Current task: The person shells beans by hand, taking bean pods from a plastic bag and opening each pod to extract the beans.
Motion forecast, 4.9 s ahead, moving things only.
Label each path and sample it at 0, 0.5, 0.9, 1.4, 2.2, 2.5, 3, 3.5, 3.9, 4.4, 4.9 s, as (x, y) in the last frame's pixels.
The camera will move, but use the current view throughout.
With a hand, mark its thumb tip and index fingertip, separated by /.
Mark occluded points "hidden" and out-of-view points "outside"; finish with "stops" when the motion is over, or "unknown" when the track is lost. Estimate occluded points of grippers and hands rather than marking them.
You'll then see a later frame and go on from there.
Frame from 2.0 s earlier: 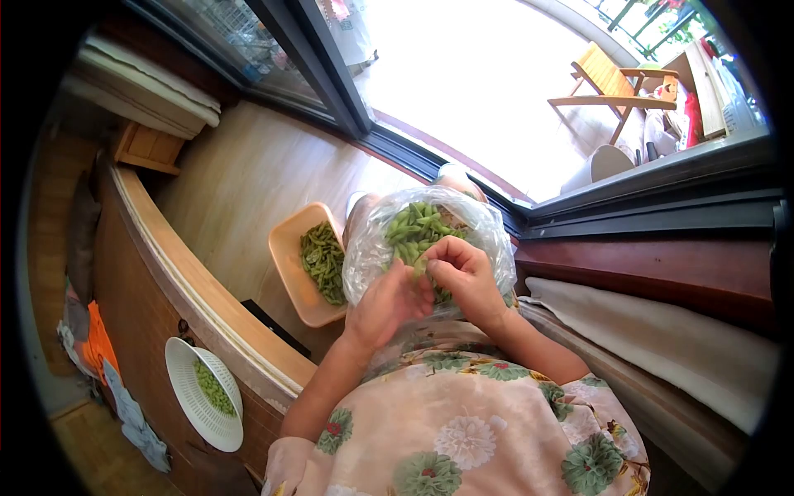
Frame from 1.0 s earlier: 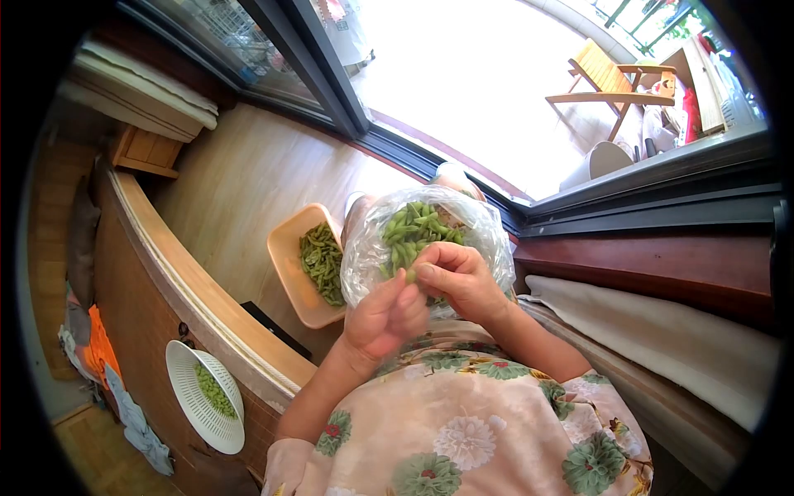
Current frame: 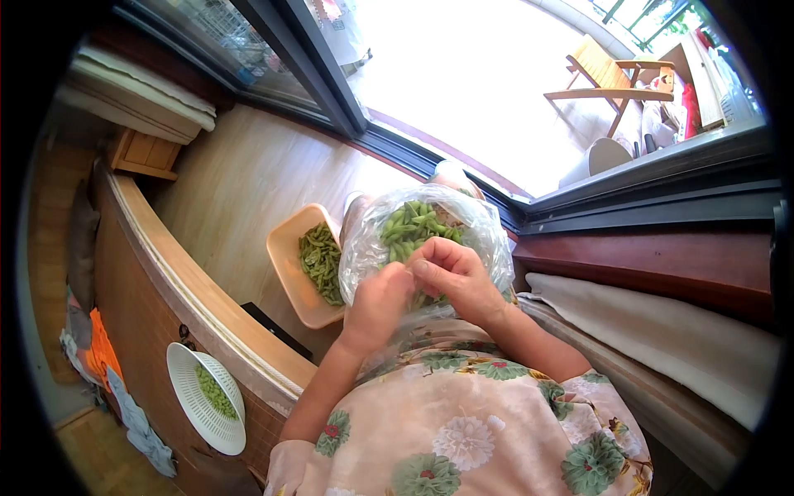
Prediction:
green bean pod: (411, 268) (412, 267) (412, 270) (411, 269) (416, 266) (415, 265) (327, 250) hidden hidden hidden hidden
left hand: (407, 273)/(409, 290) (411, 276)/(417, 287) (400, 267)/(414, 285) (402, 266)/(413, 286) (403, 276)/(419, 268) (398, 273)/(415, 270) (328, 265)/(346, 274) (255, 287)/(258, 277) (181, 365)/(166, 352) (171, 397)/(165, 390) (377, 301)/(376, 287)
right hand: (418, 264)/(414, 270) (420, 264)/(418, 270) (420, 266)/(416, 270) (418, 275)/(418, 270) (425, 261)/(419, 255) (423, 261)/(418, 253) (413, 270)/(405, 251) (420, 270)/(408, 261) (416, 269)/(405, 263) (420, 271)/(410, 265) (441, 256)/(432, 252)

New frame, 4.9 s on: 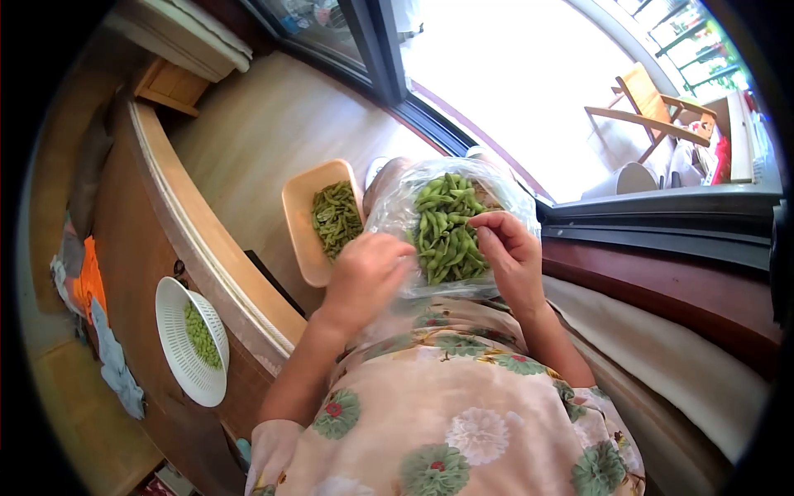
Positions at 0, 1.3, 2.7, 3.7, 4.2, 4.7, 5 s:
green bean pod: hidden (436, 252) (446, 244) (445, 241) (445, 241) (442, 241) (449, 241)
left hand: (406, 265)/(408, 250) (437, 263)/(438, 240) (441, 258)/(435, 250) (442, 248)/(437, 255) (436, 236)/(448, 262) (432, 236)/(443, 261) (443, 247)/(443, 252)
right hand: (481, 231)/(473, 225) (451, 253)/(444, 242) (454, 249)/(448, 243) (457, 246)/(451, 244) (462, 247)/(451, 244) (451, 246)/(449, 246) (455, 242)/(457, 247)

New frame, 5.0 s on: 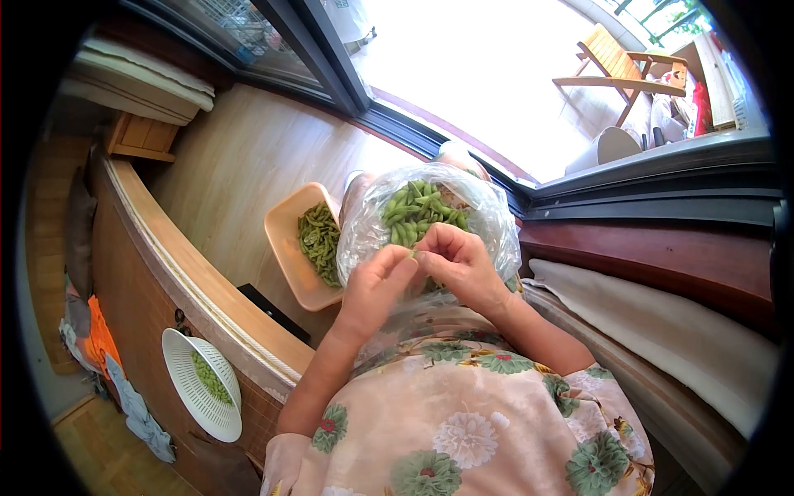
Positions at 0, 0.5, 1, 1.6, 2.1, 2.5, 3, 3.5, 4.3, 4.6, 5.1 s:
left hand: (410, 262)/(413, 267) (406, 260)/(403, 260) (398, 256)/(408, 243) (412, 268)/(412, 259) (413, 265)/(417, 264) (405, 260)/(415, 268) (405, 262)/(418, 276) (399, 255)/(406, 282) (406, 260)/(412, 269) (406, 260)/(418, 273) (409, 257)/(417, 262)
right hand: (420, 256)/(423, 261) (416, 259)/(419, 268) (422, 243)/(423, 251) (430, 234)/(425, 239) (421, 248)/(422, 252) (423, 249)/(425, 248) (424, 249)/(424, 255) (423, 249)/(423, 255) (423, 253)/(419, 255) (428, 255)/(423, 257) (432, 251)/(431, 252)

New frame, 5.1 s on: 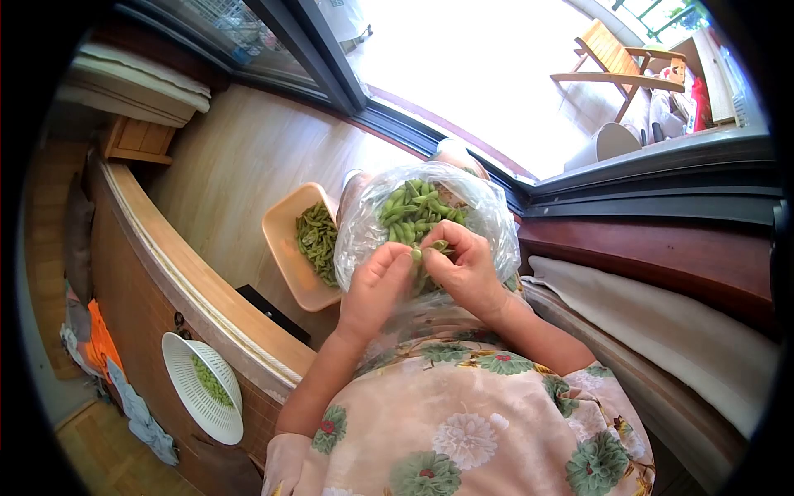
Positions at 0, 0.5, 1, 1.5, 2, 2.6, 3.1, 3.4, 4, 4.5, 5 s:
left hand: (407, 258)/(414, 263) (410, 270)/(406, 255) (402, 262)/(409, 257) (396, 265)/(414, 256) (395, 264)/(416, 249) (406, 259)/(420, 243) (390, 263)/(408, 241) (410, 264)/(415, 252) (413, 269)/(408, 265) (411, 265)/(411, 277) (403, 252)/(409, 278)

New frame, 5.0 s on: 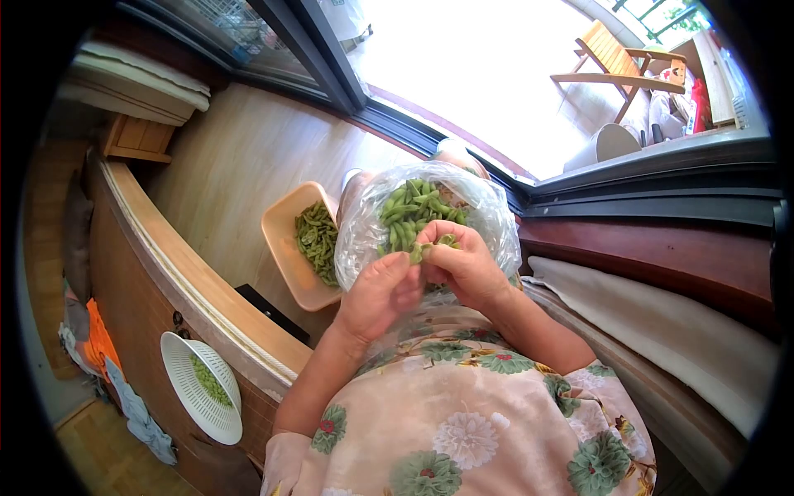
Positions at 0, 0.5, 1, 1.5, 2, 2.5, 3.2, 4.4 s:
green bean pod: (422, 250) (427, 253) (420, 256) (415, 266) (420, 271) (425, 279) (418, 262) (342, 252)
left hand: (404, 251)/(410, 277) (417, 267)/(413, 269) (408, 263)/(405, 269) (400, 257)/(408, 274) (409, 267)/(413, 281) (418, 279)/(417, 291) (413, 272)/(417, 277) (354, 276)/(373, 290)
right hand: (428, 254)/(422, 249) (432, 258)/(426, 259) (424, 261)/(418, 258) (418, 271)/(416, 268) (428, 267)/(427, 268) (432, 272)/(430, 273) (423, 263)/(426, 264) (352, 242)/(358, 240)

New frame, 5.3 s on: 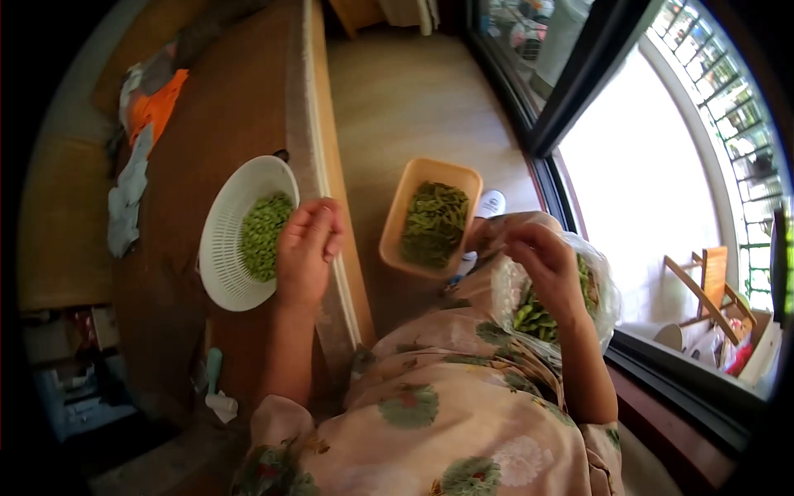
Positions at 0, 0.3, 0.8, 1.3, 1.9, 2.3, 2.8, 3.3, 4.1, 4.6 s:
clear plastic bag of bean pods: (552, 295) (552, 295) (552, 295) (552, 295) (561, 314) (562, 321) (565, 338) (561, 330) (567, 332) (576, 347)
left hand: (322, 209)/(336, 206) (231, 215)/(243, 214) (228, 229)/(230, 217) (320, 200)/(326, 184) (540, 276)/(562, 265) (550, 288)/(571, 282) (564, 310)/(579, 311) (565, 292)/(579, 304) (566, 302)/(582, 306) (576, 340)/(593, 343)
right hand: (514, 247)/(509, 235) (538, 270)/(534, 262) (598, 289)/(594, 283) (608, 333)/(618, 327) (604, 349)/(614, 335) (599, 365)/(605, 350) (598, 378)/(601, 369) (598, 363)/(597, 356) (585, 382)/(592, 373) (582, 400)/(598, 398)

